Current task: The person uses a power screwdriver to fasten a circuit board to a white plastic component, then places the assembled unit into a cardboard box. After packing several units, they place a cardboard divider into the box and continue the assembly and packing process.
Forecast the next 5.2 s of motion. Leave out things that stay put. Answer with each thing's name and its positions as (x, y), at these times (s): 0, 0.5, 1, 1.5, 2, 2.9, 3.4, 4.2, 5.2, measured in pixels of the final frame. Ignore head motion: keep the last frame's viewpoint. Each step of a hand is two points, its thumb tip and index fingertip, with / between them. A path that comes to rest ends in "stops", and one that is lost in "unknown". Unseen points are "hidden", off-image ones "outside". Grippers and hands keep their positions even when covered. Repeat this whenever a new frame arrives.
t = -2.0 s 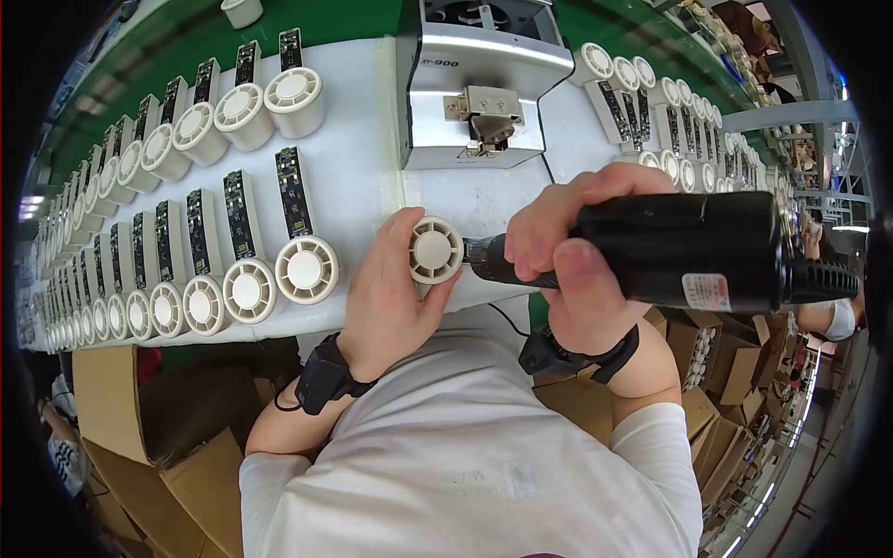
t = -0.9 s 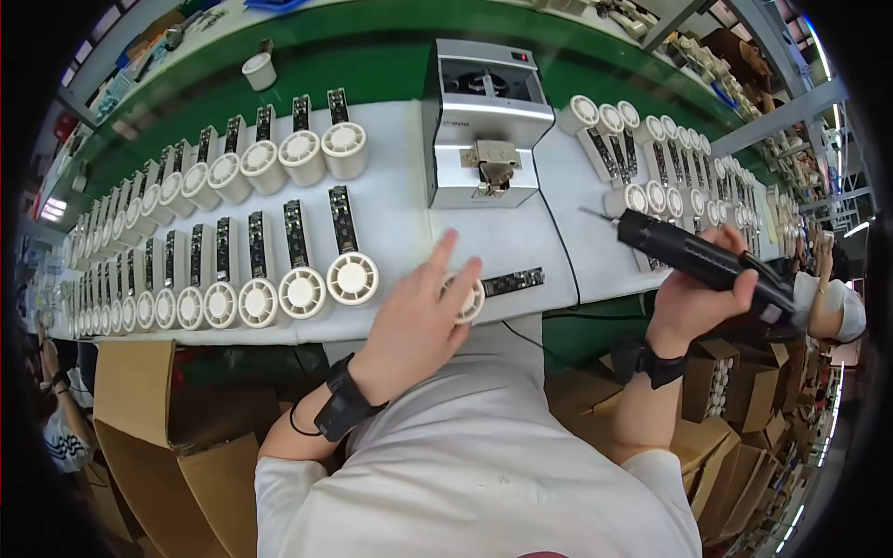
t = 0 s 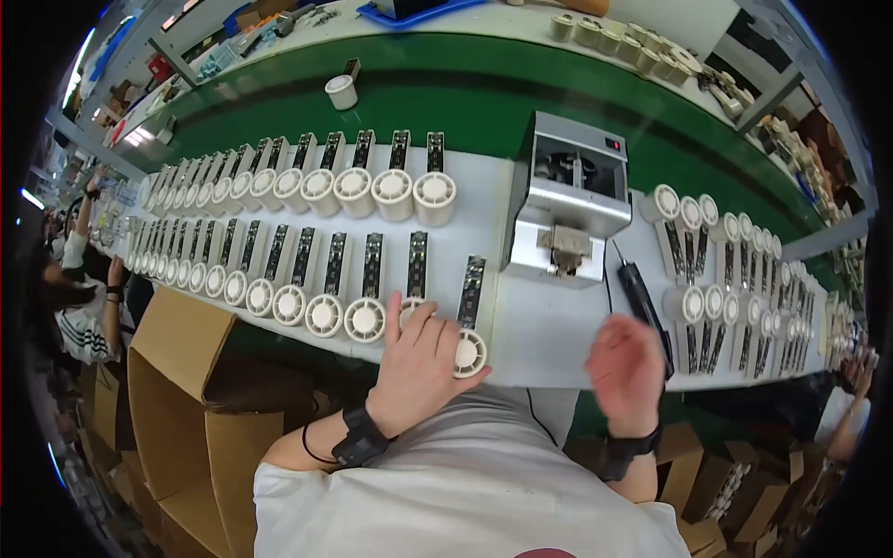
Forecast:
white fan unit with circuit board: (469, 335) (469, 316) (481, 314) (491, 282) (479, 302) (515, 281) (163, 402) (225, 366) (232, 369)
white fan unit with circuit board: (416, 293) (416, 293) (416, 293) (416, 293) (416, 293) (416, 293) (174, 422) (231, 385) (225, 388)
left hand: (481, 370)/(458, 329) (508, 392)/(470, 332) (307, 442)/(318, 416) (196, 473)/(203, 465) (197, 488)/(205, 479) (247, 492)/(250, 482) (252, 495)/(253, 483) (255, 500)/(249, 487) (260, 513)/(258, 500)
right hand: (633, 327)/(614, 322) (511, 341)/(504, 342) (499, 355)/(502, 301) (472, 319)/(501, 256) (455, 330)/(480, 284) (475, 314)/(517, 279) (185, 448)/(161, 414) (238, 394)/(224, 370) (369, 328)/(371, 280)

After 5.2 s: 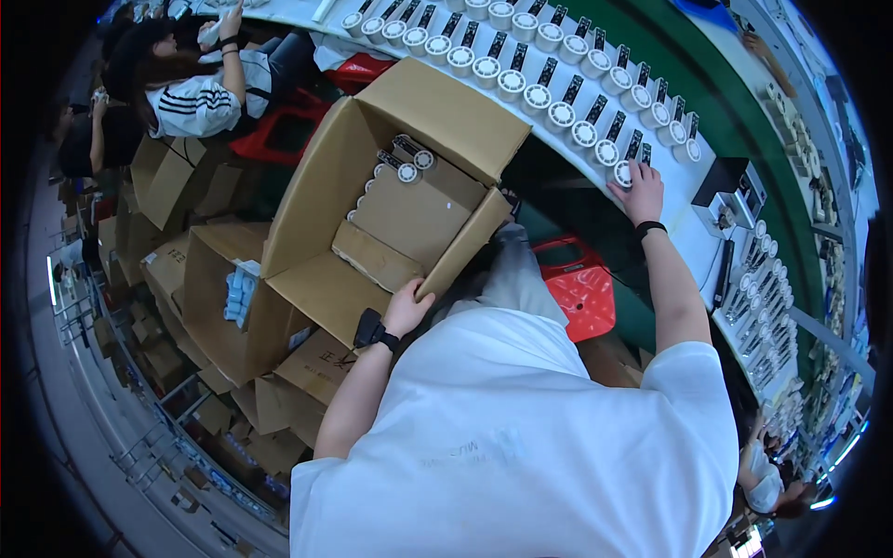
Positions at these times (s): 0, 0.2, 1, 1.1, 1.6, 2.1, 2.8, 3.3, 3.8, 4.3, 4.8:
pair of white fan units: (618, 158) (621, 158) (364, 214) (371, 203) (391, 192) stops
pair of white fan units: (575, 120) (575, 120) hidden hidden hidden hidden (585, 121) (344, 220) (359, 237) (369, 219) (363, 226)
pair of white fan units: (526, 84) (526, 84) (526, 84) (526, 84) (526, 84) (526, 84) (526, 84) hidden hidden hidden (536, 102)
left hand: (432, 294)/(425, 282) (432, 296)/(423, 284) (440, 293)/(428, 285) (441, 293)/(429, 283) (448, 299)/(428, 286) (441, 302)/(426, 290) (439, 295)/(427, 286) (445, 289)/(436, 288) (455, 293)/(444, 288) (445, 295)/(436, 291) (442, 298)/(428, 289)
right hand: (615, 185)/(633, 161) (618, 189)/(636, 164) (384, 237)/(364, 213) (389, 226)/(373, 203) (403, 210)/(386, 193) (390, 202)/(379, 174) (587, 153)/(600, 122) (395, 240)/(343, 195) (377, 251)/(357, 239) (385, 234)/(365, 220) (528, 119)/(537, 90)

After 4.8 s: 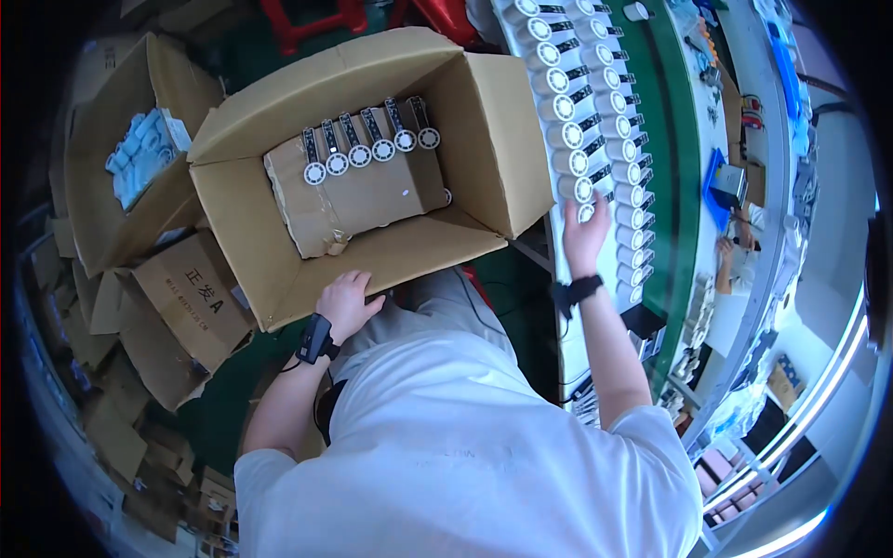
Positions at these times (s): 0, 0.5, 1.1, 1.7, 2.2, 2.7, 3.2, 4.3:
pair of white fan units: (587, 198) (590, 180) (277, 199) (292, 169) (284, 179) stops
pair of white fan units: (580, 146) (580, 146) (580, 146) (580, 146) (580, 146) (579, 147) (580, 155) (433, 178)
left hand: (379, 298)/(365, 278) (383, 294)/(369, 277) (394, 292)/(384, 282) (388, 295)/(382, 290) (381, 295)/(371, 279) stops
right hand: (569, 203)/(595, 190) (572, 197)/(603, 187) (287, 230)/(270, 198) (294, 199)/(283, 174) (533, 203)/(540, 187) (596, 159)/(586, 140) (586, 174)/(585, 159) (427, 184)/(437, 186)

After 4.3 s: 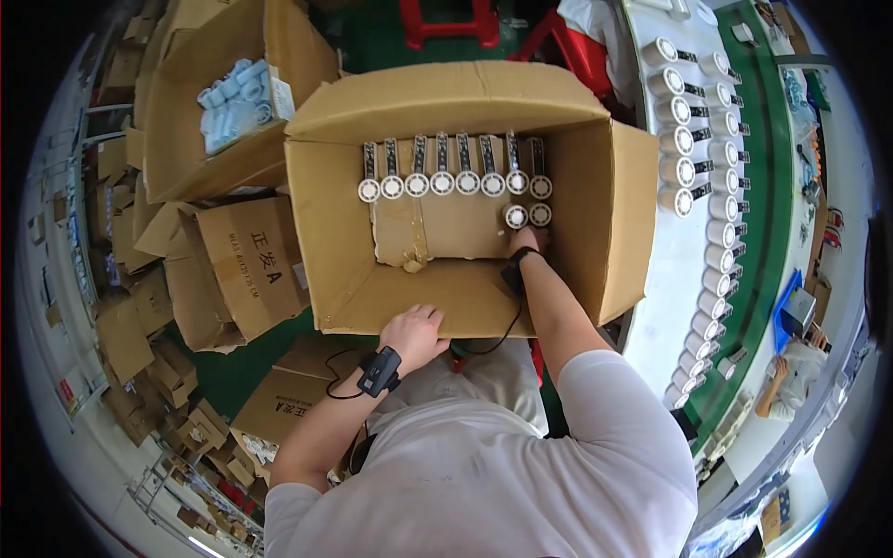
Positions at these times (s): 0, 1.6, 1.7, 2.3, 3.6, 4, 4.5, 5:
pair of white fan units: (679, 389) (679, 396) (682, 399) (476, 211) (480, 225) stops
pair of white fan units: (696, 353) (696, 353) (696, 353) hidden (697, 355) (691, 349) (694, 368) (436, 217)
left hand: (444, 337)/(437, 315) (431, 314)/(417, 301) (434, 314)/(421, 302) (450, 320)/(448, 314) (428, 318)/(421, 299) (427, 315)/(416, 297) (444, 317)/(434, 308) (409, 358)/(405, 330)
right hand: (519, 228)/(529, 233) (668, 409)/(674, 397) (668, 413)/(675, 400) (455, 229)/(472, 231) (705, 362)/(705, 351) (694, 351)/(694, 339) (667, 373)/(677, 351) (416, 229)/(433, 237)

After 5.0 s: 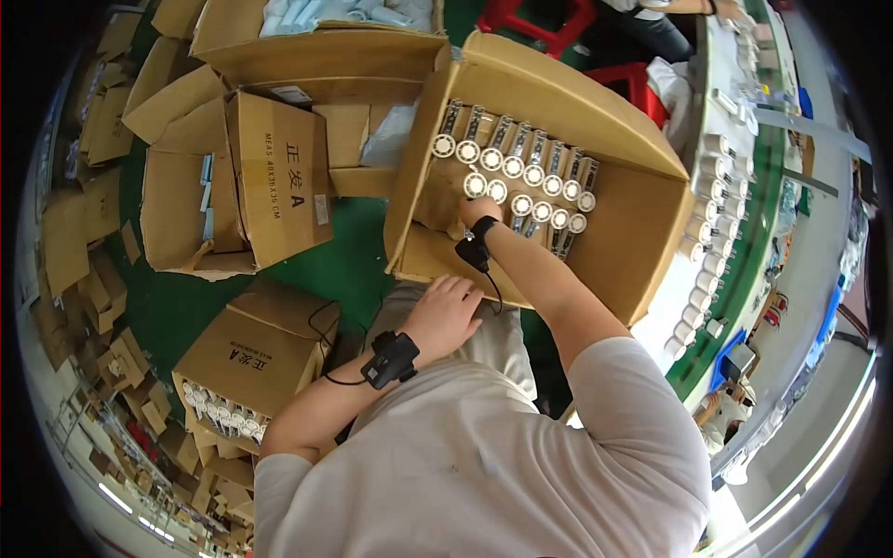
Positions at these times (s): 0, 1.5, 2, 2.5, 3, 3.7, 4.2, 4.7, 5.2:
pair of white fan units: hidden (681, 336) (678, 335) (698, 352) (453, 194) (460, 192) (437, 199) (455, 204) hidden
large cardboard divider sheet: hidden hidden hidden hidden hidden hidden hidden (221, 201) (221, 182)
left hand: (477, 323)/(479, 294) (492, 304)/(483, 281) (470, 307)/(458, 286) (444, 278)/(441, 259) (434, 341)/(433, 323) (415, 334)/(413, 315) (413, 327)/(410, 310) (322, 252)/(318, 240) (239, 207)/(213, 200)
right hand: (462, 198)/(473, 212) (681, 346)/(684, 337) (672, 341)/(677, 329) (677, 363)/(680, 350) (441, 212)/(456, 221) (428, 214)/(439, 217) (451, 200)/(444, 176) (506, 216)/(501, 213) (553, 234)/(541, 232)

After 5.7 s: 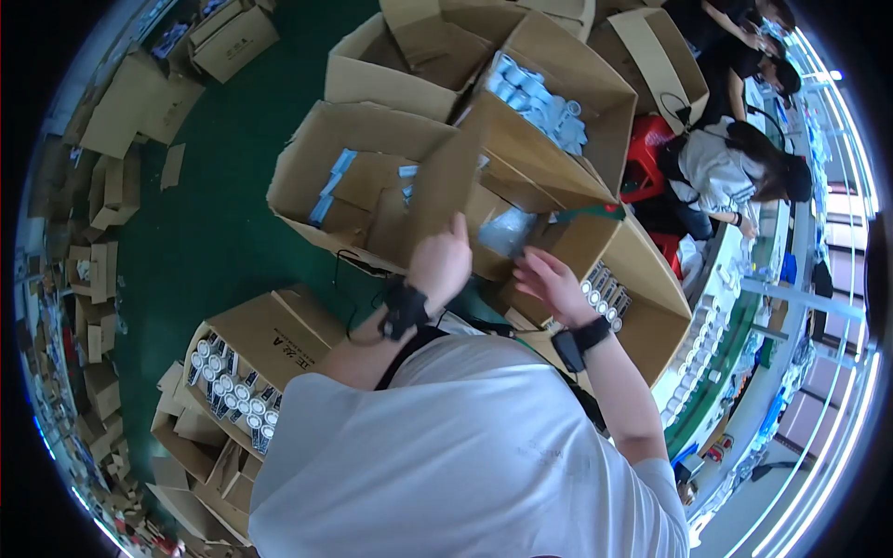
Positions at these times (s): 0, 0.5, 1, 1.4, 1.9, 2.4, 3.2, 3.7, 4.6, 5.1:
large cardboard divider sheet: (446, 188) (672, 265) (601, 310) (557, 293) (561, 291) (589, 305) stops
torn cardboard divider sheet: (366, 198) (366, 198) (366, 198) (366, 198) (366, 198) (366, 198) (358, 204) (360, 206) (339, 206) (490, 267)
left hand: (465, 250)/(459, 223) (518, 313)/(521, 289) (555, 343)/(555, 330) (514, 353)/(511, 340) (382, 277)/(383, 267) (312, 191)/(308, 188) (344, 224)/(337, 222) (343, 232)/(337, 232) (311, 197)/(312, 199) (408, 269)/(426, 230)
right hand: (536, 260)/(526, 255) (714, 360)/(716, 349) (641, 347)/(640, 347) (592, 328)/(590, 326) (599, 322)/(599, 320) (566, 354)/(553, 350) (462, 403)/(455, 398) (442, 431)/(435, 427) (437, 409)/(431, 408) (492, 327)/(497, 310)

